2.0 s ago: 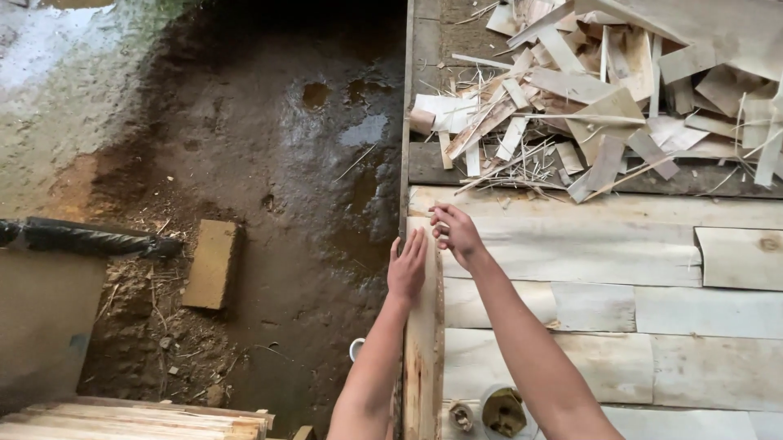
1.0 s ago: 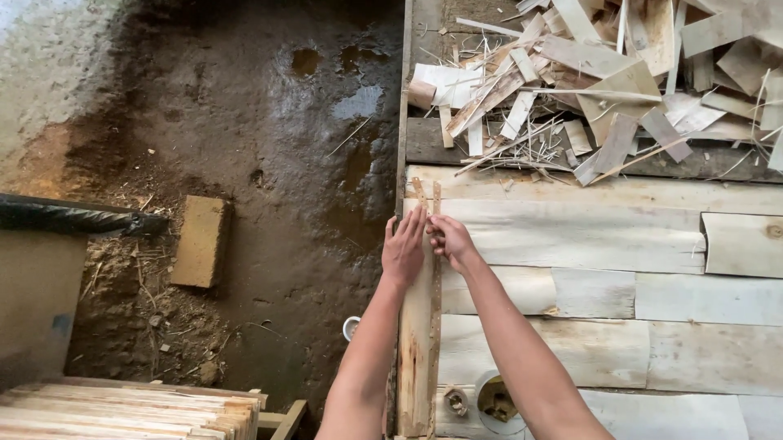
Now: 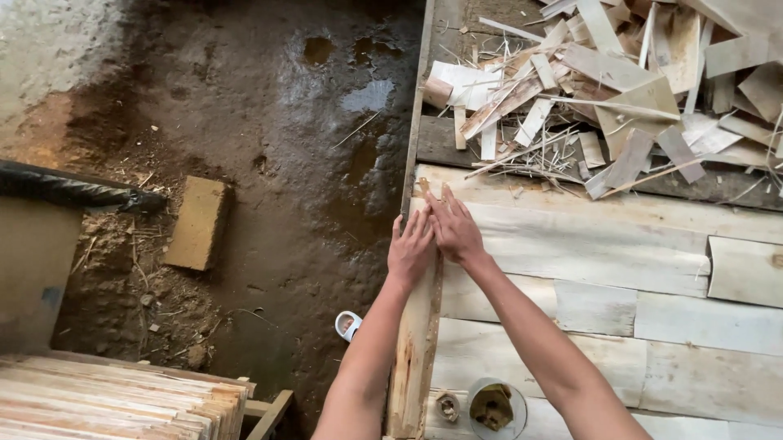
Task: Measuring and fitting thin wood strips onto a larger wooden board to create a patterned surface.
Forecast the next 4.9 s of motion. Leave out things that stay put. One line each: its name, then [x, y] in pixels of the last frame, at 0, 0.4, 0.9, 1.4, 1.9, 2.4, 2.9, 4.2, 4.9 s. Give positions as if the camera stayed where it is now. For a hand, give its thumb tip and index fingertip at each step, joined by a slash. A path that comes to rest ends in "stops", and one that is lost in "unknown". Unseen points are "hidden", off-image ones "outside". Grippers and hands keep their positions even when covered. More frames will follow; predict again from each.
small roll of brown paper tape: [448, 407] [448, 407] [448, 407] [448, 407] [448, 407] [448, 407] [448, 407] [449, 433] [453, 438]
left hand: [429, 240]/[436, 221] [426, 241]/[437, 220] [426, 241]/[437, 222] [419, 242]/[438, 213] [422, 241]/[437, 215] [432, 283]/[441, 262] [448, 385]/[459, 381] outside/[466, 433] outside
right hand: [431, 215]/[428, 192] [427, 195]/[423, 175] [425, 193]/[418, 174] [448, 200]/[421, 182] [460, 214]/[444, 190] [506, 302]/[498, 291] [524, 383]/[523, 373] outside outside

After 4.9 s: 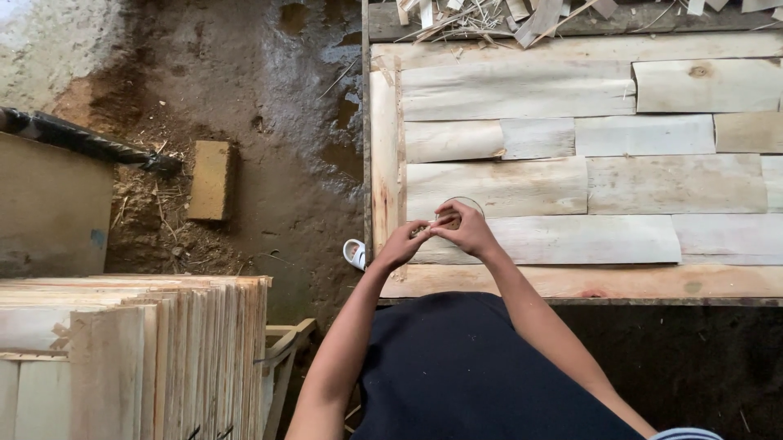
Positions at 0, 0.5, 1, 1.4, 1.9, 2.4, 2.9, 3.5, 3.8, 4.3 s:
small roll of brown paper tape: [418, 231] [422, 230] [426, 232] [440, 207] [480, 169] stops
short strip of brown paper tape: hidden hidden hidden [485, 202] [496, 200] [474, 207] [457, 207] [463, 219] [466, 218] hidden
left hand: [435, 230]/[435, 224] [432, 229]/[434, 223] [432, 221]/[444, 222] [436, 194]/[451, 197] [490, 188]/[490, 182] [467, 206]/[462, 192] [444, 202]/[436, 188] [453, 229]/[461, 217] [458, 254]/[467, 217] [460, 257]/[464, 218]
right hand: [431, 235]/[435, 214] [434, 231]/[436, 214] [434, 223]/[443, 215] [482, 197]/[496, 193] [508, 188]/[508, 186] [480, 192]/[478, 193] [467, 211]/[469, 209] [461, 223]/[470, 217] stops

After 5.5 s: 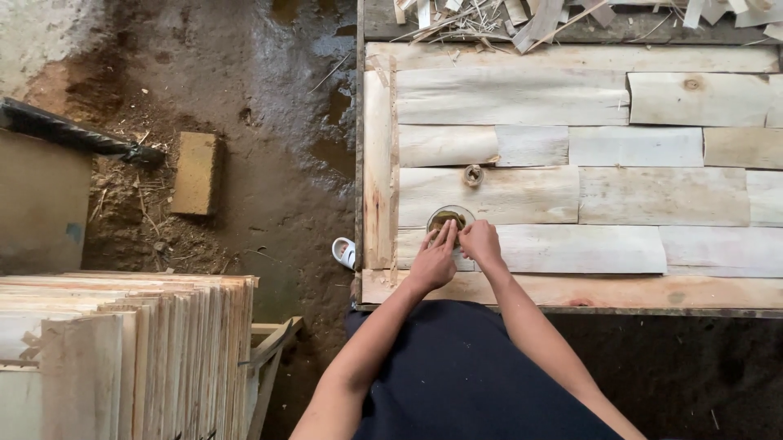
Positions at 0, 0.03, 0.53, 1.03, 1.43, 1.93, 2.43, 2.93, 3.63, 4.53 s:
short strip of brown paper tape: hidden hidden [463, 233] [477, 180] [434, 121] [384, 81] [380, 77] [379, 76] [381, 83] [381, 83]
left hand: [449, 265]/[454, 225] [449, 265]/[454, 224] [448, 263]/[453, 224] [458, 269]/[462, 226] [396, 189]/[397, 163] [374, 115]/[370, 91] [375, 95]/[368, 68] [375, 93]/[368, 70] [376, 91]/[369, 67] [384, 101]/[380, 75]
right hand: [462, 234]/[457, 241] [462, 234]/[458, 241] [462, 235]/[464, 240] [491, 180]/[488, 183] [439, 107]/[439, 115] [388, 55]/[392, 66] [382, 54]/[387, 59] [378, 61]/[391, 62] [388, 76]/[373, 67] [476, 98]/[468, 91]

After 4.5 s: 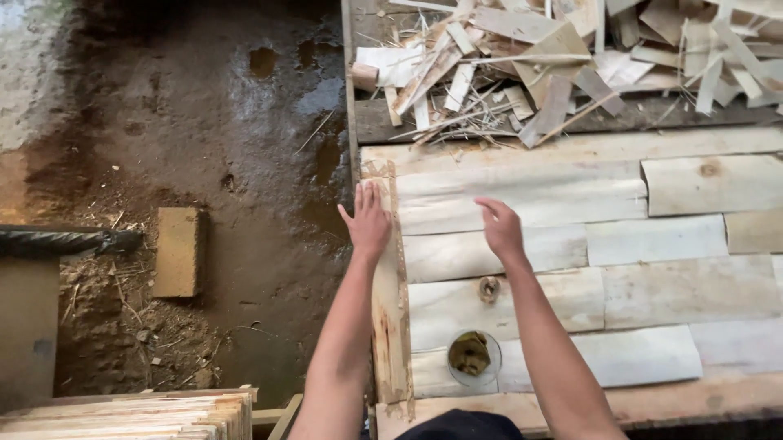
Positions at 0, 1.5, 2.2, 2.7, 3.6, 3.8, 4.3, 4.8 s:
small roll of brown paper tape: [489, 288] [559, 429] [559, 394] [548, 403] [498, 413] [491, 404] [479, 390] [479, 394]
clear bowl with wet sponge: [472, 357] [462, 382] [473, 400] stops
left hand: [385, 214]/[377, 185] [466, 413]/[442, 356] [472, 402]/[466, 394] outside/[542, 417] outside/[513, 415] [500, 437]/[505, 407] [506, 425]/[496, 385] [498, 401]/[499, 403]
right hand: [486, 209]/[476, 200] [575, 432]/[567, 418] [560, 413]/[559, 391] outside/[548, 401] outside/[509, 414] outside/[506, 405] [506, 410]/[517, 391] [524, 387]/[533, 372]

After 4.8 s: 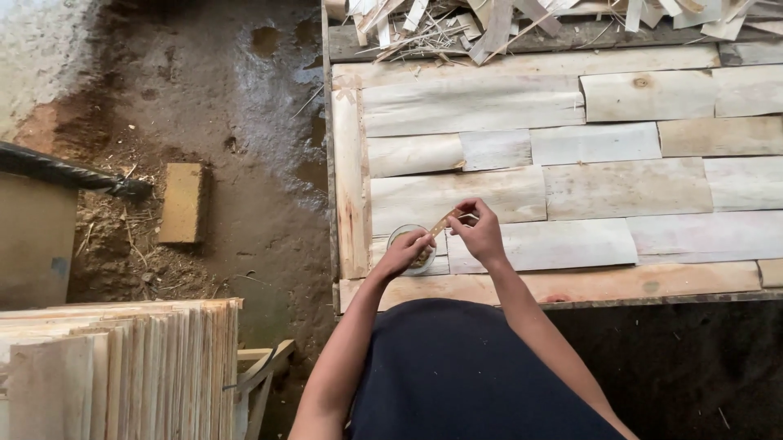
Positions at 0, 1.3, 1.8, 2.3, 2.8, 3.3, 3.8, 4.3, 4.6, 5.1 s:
small roll of brown paper tape: [422, 251] [420, 247] [420, 247] [420, 249] [419, 249] [420, 239] [447, 207] [470, 171] stops
short strip of brown paper tape: [442, 225] [431, 237] [441, 213] [445, 219] [446, 219] [444, 218] [531, 192] [522, 233] [441, 223] [400, 241]
left hand: [432, 240]/[435, 248] [429, 231]/[430, 235] [428, 233]/[426, 234] [434, 232]/[431, 234] [430, 231]/[428, 233] [424, 229]/[430, 234] [465, 211]/[443, 205] [437, 200]/[431, 187] [397, 226]/[398, 221] [390, 253]/[386, 242]
right hand: [450, 218]/[458, 208] [430, 228]/[429, 245] [434, 219]/[438, 218] [431, 233]/[445, 212] [429, 234]/[439, 214] [423, 230]/[436, 213] [511, 218]/[520, 212] [502, 236]/[509, 235] [441, 228]/[447, 217] [410, 248]/[413, 242]

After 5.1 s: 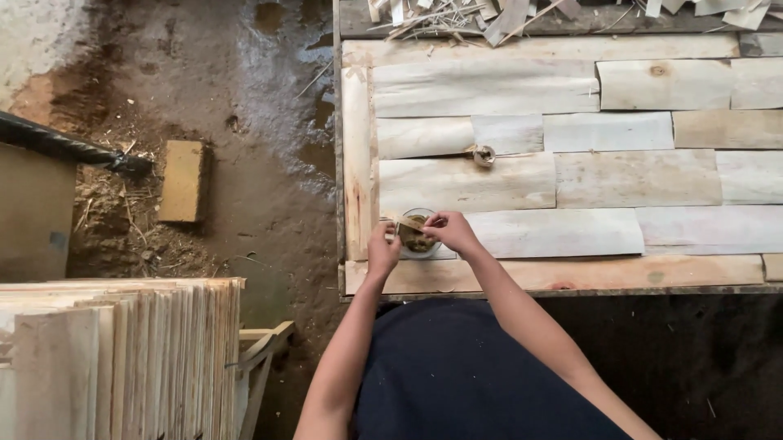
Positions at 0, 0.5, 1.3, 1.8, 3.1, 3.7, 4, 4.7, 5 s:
clear bowl with wet sponge: [418, 232] [418, 232] [418, 232] [418, 232] [418, 232] [417, 227] [417, 207] [419, 180] [419, 180]
short strip of brown paper tape: [410, 224] [407, 226] [395, 222] [394, 221] [392, 219] [443, 227] [512, 188] [483, 224] [480, 225]
left hand: [398, 236]/[395, 225] [399, 233]/[382, 218] [417, 254]/[417, 227] [414, 253]/[417, 224] [430, 252]/[418, 223] [423, 257]/[421, 227] [419, 232]/[424, 230] [482, 223]/[487, 215] [477, 226]/[484, 207]
right hand: [421, 231]/[423, 224] [422, 236]/[431, 228] [425, 230]/[425, 229] [418, 235]/[425, 240] [427, 235]/[422, 239] [472, 223]/[470, 222] [518, 197]/[517, 198] [493, 210]/[493, 230] [492, 212]/[494, 231]

